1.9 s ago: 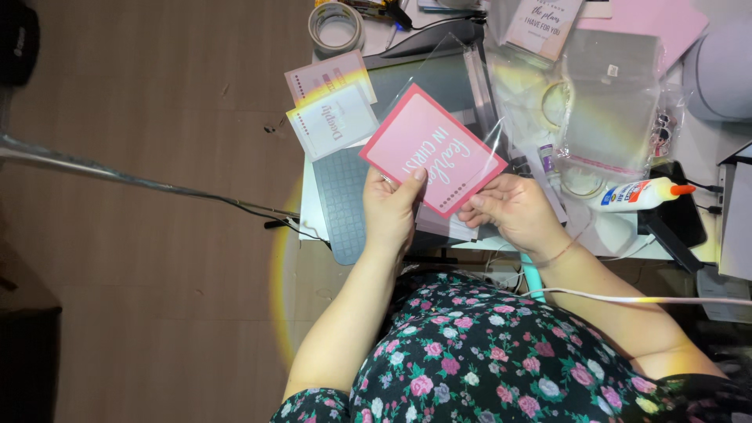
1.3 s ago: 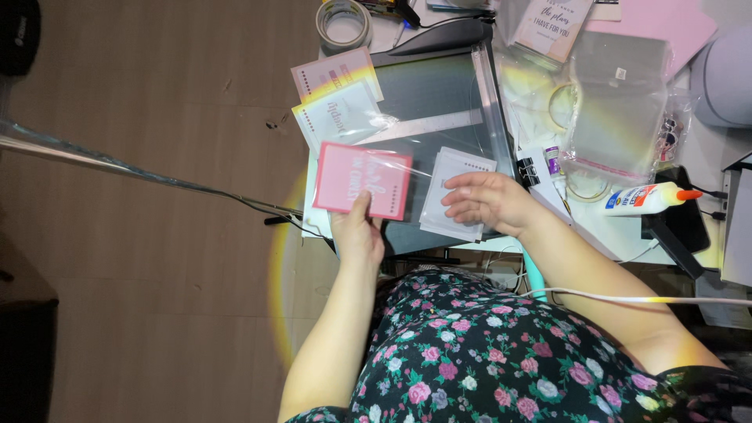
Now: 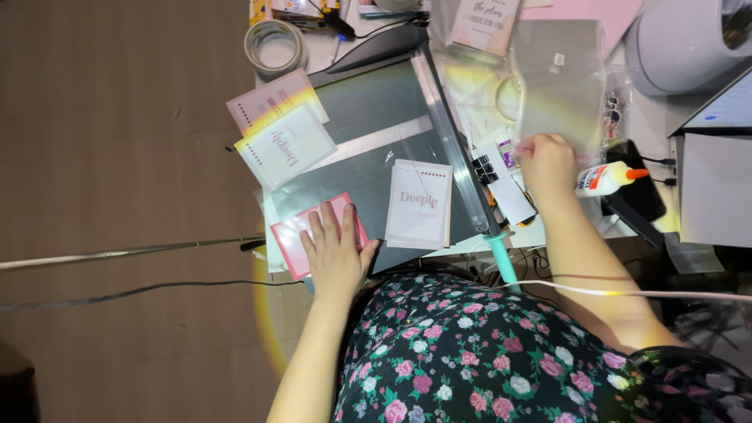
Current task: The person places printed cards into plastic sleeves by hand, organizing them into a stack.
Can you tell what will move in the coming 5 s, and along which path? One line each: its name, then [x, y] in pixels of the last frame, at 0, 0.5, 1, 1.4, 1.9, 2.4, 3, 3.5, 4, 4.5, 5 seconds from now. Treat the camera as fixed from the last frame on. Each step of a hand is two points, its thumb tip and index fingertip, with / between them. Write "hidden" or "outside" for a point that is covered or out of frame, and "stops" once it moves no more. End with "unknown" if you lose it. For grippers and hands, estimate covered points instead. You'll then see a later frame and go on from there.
clear plastic sleeve: hidden hidden hidden hidden hidden [549, 142] [440, 231] [322, 241] [332, 274] [342, 217] [337, 216]
left hand: [375, 242]/[347, 207] [382, 251]/[361, 218] [382, 259]/[366, 226] [382, 259]/[367, 228] [382, 258]/[373, 230] [386, 260]/[385, 239] [406, 249]/[404, 199] [308, 280]/[291, 257] [346, 297]/[346, 297] [396, 286]/[376, 245] [294, 183]/[260, 165]
right hand: [526, 150]/[525, 148] [524, 173]/[527, 161] [532, 164]/[542, 146] [528, 157]/[533, 150] [534, 152]/[534, 152] [527, 171]/[533, 163] [469, 211]/[454, 185] [327, 123]/[331, 115] [308, 147]/[333, 127] [308, 149]/[329, 97] [312, 127]/[316, 117]

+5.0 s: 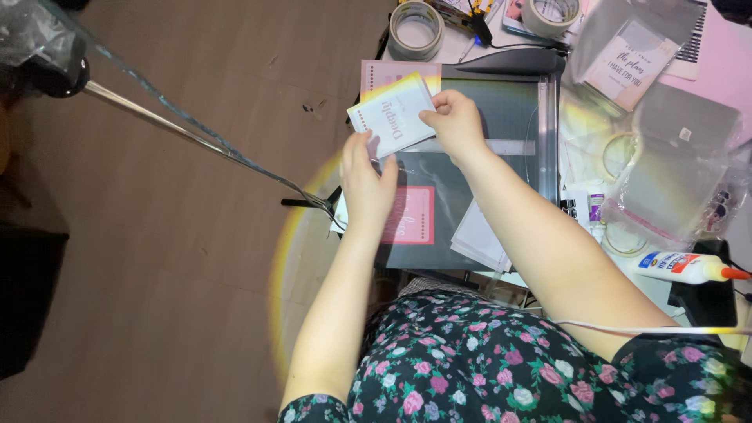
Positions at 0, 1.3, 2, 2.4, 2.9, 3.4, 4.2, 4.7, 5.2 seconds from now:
white "Deeply" card: [395, 115] [582, 196] [573, 262] [545, 266] [564, 257] [561, 255] [531, 239] [532, 232] [494, 235]
clear plastic sleeve: [417, 206] [433, 217] [441, 210] [434, 219] [430, 210] [421, 217] [412, 222] [432, 212] [451, 214]
left hand: [391, 160]/[369, 133] [506, 276]/[497, 229] [491, 229]/[480, 220] [524, 251]/[487, 223] [471, 224]/[475, 217] [476, 248]/[473, 231] [489, 242]/[485, 239] [514, 260]/[509, 232] [538, 298]/[538, 230]
right hand: [421, 115]/[428, 108] [615, 214]/[624, 206] [612, 262]/[619, 249] [571, 257]/[574, 243] [592, 254]/[598, 239] [595, 246]/[599, 228] [548, 238]/[557, 219] [558, 225]/[559, 211] [525, 245]/[524, 231]

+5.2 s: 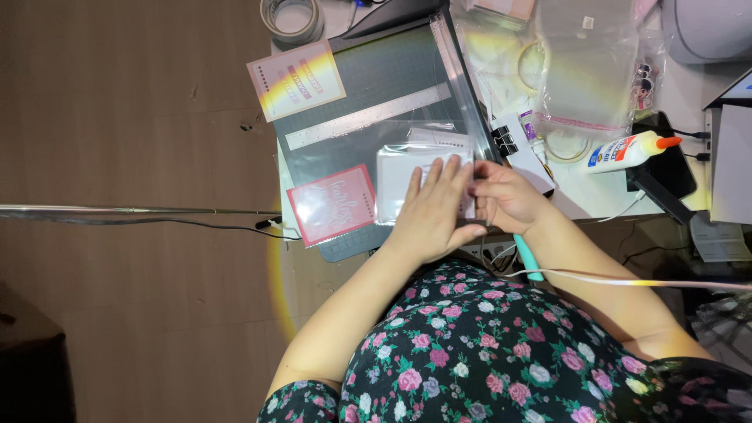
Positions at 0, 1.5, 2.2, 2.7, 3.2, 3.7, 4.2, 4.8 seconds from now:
white "Deeply" card: [423, 184] [381, 174] [389, 147] [352, 170] [328, 205] [340, 208] stops
clear plastic sleeve: [388, 180] [381, 163] [388, 147] [383, 163] [366, 173] [366, 173] [353, 174] [353, 174]
left hand: [488, 231]/[468, 164] [346, 179]/[315, 177] [376, 164]/[353, 146] [367, 189]/[352, 180] [353, 216]/[349, 216] [394, 238]/[385, 207] [383, 224]/[386, 206] [382, 231]/[378, 211]
right hand: [469, 184]/[463, 170] [415, 206]/[408, 204] [435, 187]/[433, 189] [432, 179]/[420, 179] [433, 154]/[434, 143] [476, 137]/[478, 128] [558, 142]/[563, 126] [553, 136]/[555, 134]

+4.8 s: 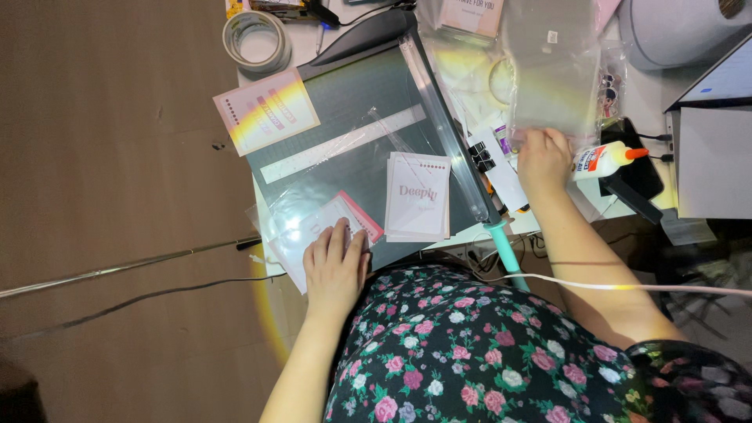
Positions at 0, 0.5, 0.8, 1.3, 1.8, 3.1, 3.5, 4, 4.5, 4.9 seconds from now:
pale pink card with three text stripes: [266, 112] [266, 112] [266, 112] [266, 112] [372, 25] [455, 151] [467, 170] [473, 166] [453, 189] [444, 189]
clear plastic sleeve: hidden [548, 135] [505, 228] [389, 223] [383, 177] [332, 186] [311, 172] [317, 183] [317, 191] [326, 200]
left hand: [367, 253]/[361, 233] [397, 240]/[389, 215] [453, 256]/[441, 177] [389, 237]/[379, 207] [387, 203]/[386, 174] [392, 210]/[388, 215] [414, 218]/[391, 199] [392, 210]/[396, 193] [384, 206]/[382, 200] [380, 207]/[364, 192]
right hand: [524, 141]/[526, 139] [521, 170]/[522, 166] [487, 207]/[481, 208] [378, 103]/[376, 116] [377, 22]/outside [479, 139]/[485, 110] [498, 150]/[495, 142] [509, 161]/[509, 151] [488, 173]/[477, 155] [480, 172]/[467, 153]

